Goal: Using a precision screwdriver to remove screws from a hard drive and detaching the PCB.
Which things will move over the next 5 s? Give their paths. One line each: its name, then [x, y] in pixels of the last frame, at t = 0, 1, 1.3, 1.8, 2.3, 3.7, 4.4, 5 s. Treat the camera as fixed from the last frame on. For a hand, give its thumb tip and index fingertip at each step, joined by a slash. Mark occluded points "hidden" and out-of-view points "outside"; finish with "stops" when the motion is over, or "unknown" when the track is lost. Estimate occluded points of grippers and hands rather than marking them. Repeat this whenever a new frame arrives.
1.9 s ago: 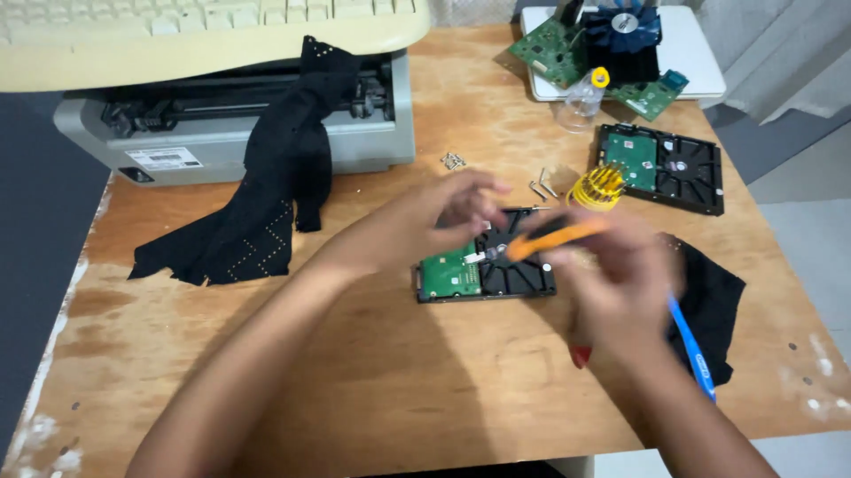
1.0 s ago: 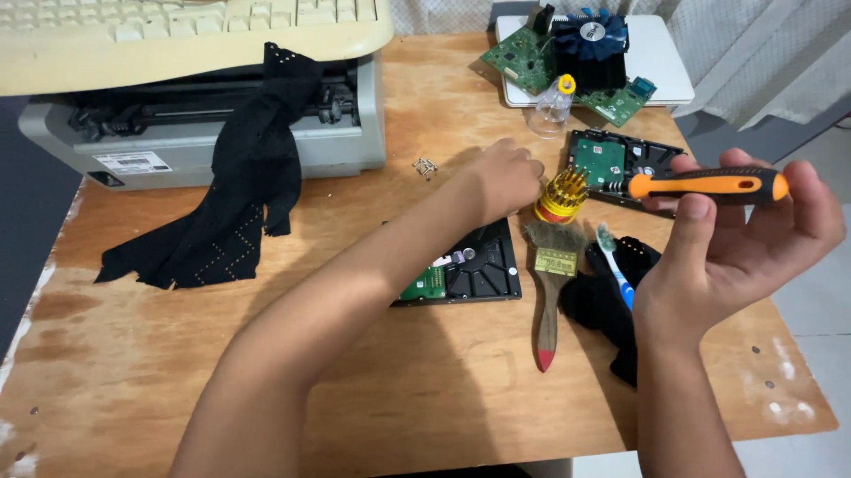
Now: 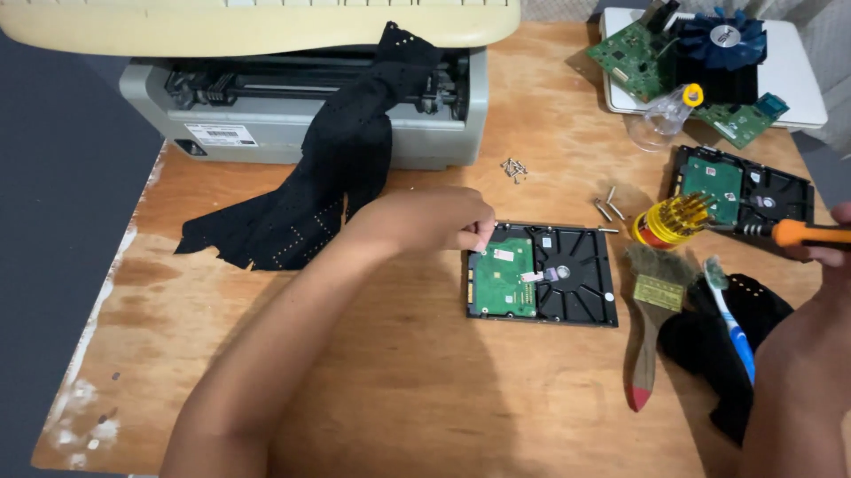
orange and black precision screwdriver: [806, 235] [796, 235] [792, 232] [796, 233] [741, 226] [527, 216] [513, 213] [505, 208]
left hand: [474, 242]/[470, 253] [483, 246]/[478, 241] [479, 246]/[477, 244] [482, 246]/[479, 247] [482, 236]/[480, 238] [475, 245]/[473, 233] [495, 250]/[492, 227] [503, 246]/[500, 208]
right hand: [831, 245]/[817, 250] [826, 250]/[805, 234] [836, 233]/[823, 213] [845, 242]/[827, 217] [738, 234]/[817, 199] [526, 225]/[564, 184] [508, 221]/[542, 174] [527, 202]/[528, 171]

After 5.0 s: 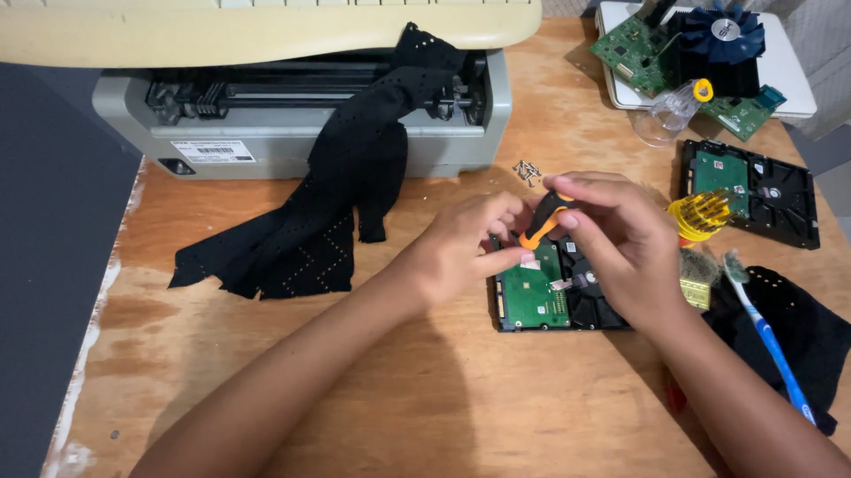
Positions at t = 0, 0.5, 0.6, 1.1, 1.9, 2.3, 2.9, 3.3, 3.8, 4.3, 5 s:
orange and black precision screwdriver: [543, 222] [543, 221] [543, 221] [543, 222] [545, 223] [543, 225] [543, 226] [541, 227] [553, 227] [553, 243] [558, 238]
left hand: [536, 259]/[530, 220] [523, 247]/[529, 222] [521, 249]/[528, 223] [522, 249]/[529, 223] [524, 251]/[526, 224] [525, 252]/[527, 227] [525, 252]/[527, 227] [526, 253]/[526, 229] [510, 262]/[518, 234] [504, 263]/[501, 228] [501, 261]/[502, 228]
right hand: [567, 214]/[566, 182] [574, 213]/[576, 180] [573, 213]/[576, 183] [572, 214]/[574, 184] [573, 219]/[570, 192] [571, 221]/[567, 194] [569, 220]/[566, 194] [550, 237]/[564, 196] [557, 235]/[582, 193] [553, 264]/[572, 215] [541, 263]/[548, 237]

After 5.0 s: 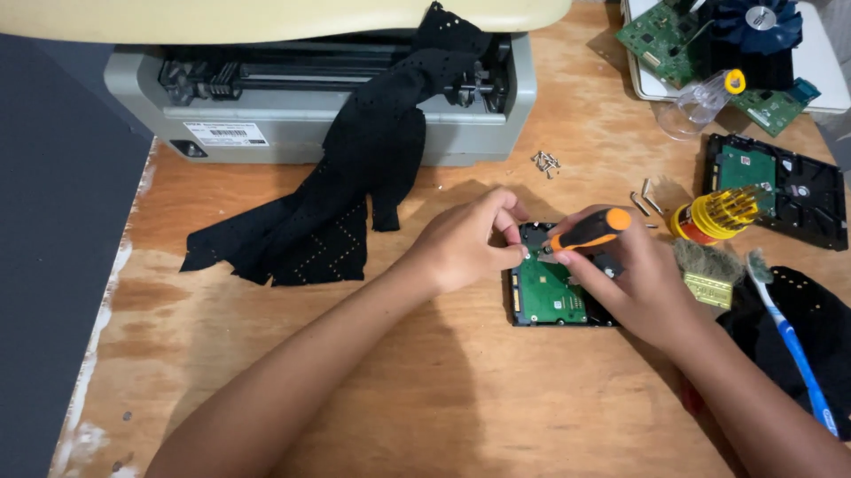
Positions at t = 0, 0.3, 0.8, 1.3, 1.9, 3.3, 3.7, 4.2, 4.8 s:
orange and black precision screwdriver: [581, 232] [583, 229] [581, 233] [587, 225] [589, 215] [571, 224] [576, 216] [571, 223] [566, 223]
left hand: [520, 254]/[520, 221] [519, 254]/[519, 221] [518, 254]/[521, 222] [520, 251]/[522, 219] [521, 253]/[523, 221] [549, 255]/[540, 234] [553, 261]/[546, 216] [541, 254]/[551, 219] [558, 264]/[548, 210]
right hand: [563, 258]/[571, 231] [557, 255]/[567, 228] [558, 256]/[556, 231] [564, 248]/[574, 213] [567, 243]/[579, 211] [589, 235]/[560, 190] [579, 215]/[574, 177] [604, 213]/[567, 175] [568, 228]/[570, 185]

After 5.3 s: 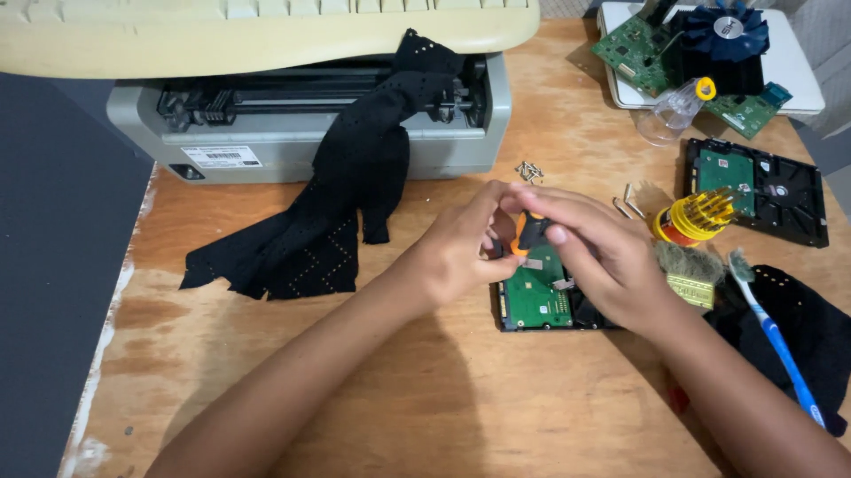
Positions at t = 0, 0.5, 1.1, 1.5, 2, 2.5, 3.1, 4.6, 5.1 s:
orange and black precision screwdriver: [529, 232] [540, 232] [539, 227] [542, 229] [530, 230] [532, 229] [551, 226] [802, 409] [794, 406]
left hand: [523, 257]/[526, 205] [543, 269]/[524, 193] [536, 261]/[519, 175] [536, 262]/[518, 173] [538, 264]/[520, 166] [534, 262]/[502, 157] [525, 263]/[496, 169] [620, 219]/[634, 227] [622, 206]/[640, 207]
right hand: [551, 229]/[524, 199] [542, 240]/[550, 205] [547, 235]/[563, 214] [546, 236]/[553, 206] [545, 238]/[539, 205] [539, 253]/[543, 208] [525, 237]/[550, 196] [821, 420]/outside [815, 417]/outside

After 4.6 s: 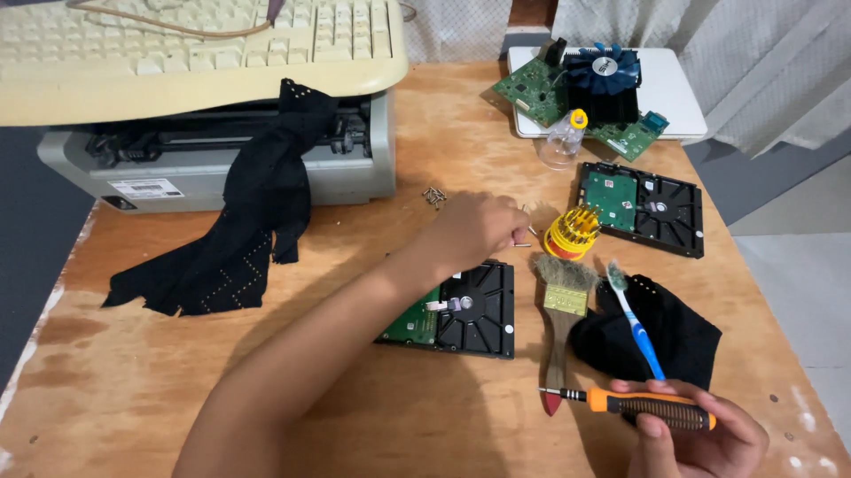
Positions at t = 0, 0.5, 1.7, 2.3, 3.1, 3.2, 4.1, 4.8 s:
orange and black precision screwdriver: [638, 405] [632, 403] [548, 423] [475, 340] [474, 344] [475, 346] [412, 298] [404, 302]
black hard drive with green circuit board: [447, 305] [447, 305] [447, 305] [442, 292] [431, 289] [430, 289] [410, 291] [410, 291]
left hand: [501, 237]/[511, 243] [503, 224]/[515, 225] [398, 308]/[401, 306] [375, 289]/[369, 300] [363, 302]/[359, 326] [366, 309]/[360, 330] [375, 339]/[379, 329] [376, 339]/[378, 329]
right hand: [652, 415]/[703, 401] [645, 412]/[692, 398] [556, 421]/[570, 385] [479, 328]/[488, 315] [480, 334]/[489, 323] [482, 334]/[489, 323] [406, 328]/[417, 271] [399, 330]/[408, 277]

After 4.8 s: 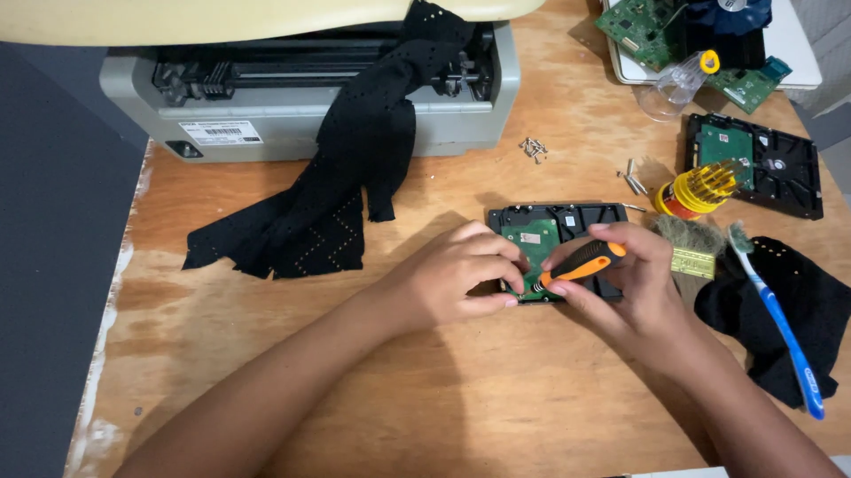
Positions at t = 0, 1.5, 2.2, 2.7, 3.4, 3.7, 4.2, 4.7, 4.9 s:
orange and black precision screwdriver: [578, 264] [544, 259] [555, 263] [562, 262] [538, 266] stops
left hand: [515, 303]/[517, 292] [517, 291]/[516, 280] [517, 289]/[516, 284] [513, 295]/[517, 293] [527, 295]/[537, 257] [529, 298]/[506, 278] [530, 298]/[521, 271] stops
right hand: [559, 294]/[598, 236] [547, 290]/[539, 219] [560, 286]/[545, 217] [568, 286]/[557, 224] [564, 270]/[539, 238] [562, 274]/[548, 251] [551, 279]/[548, 240] stops

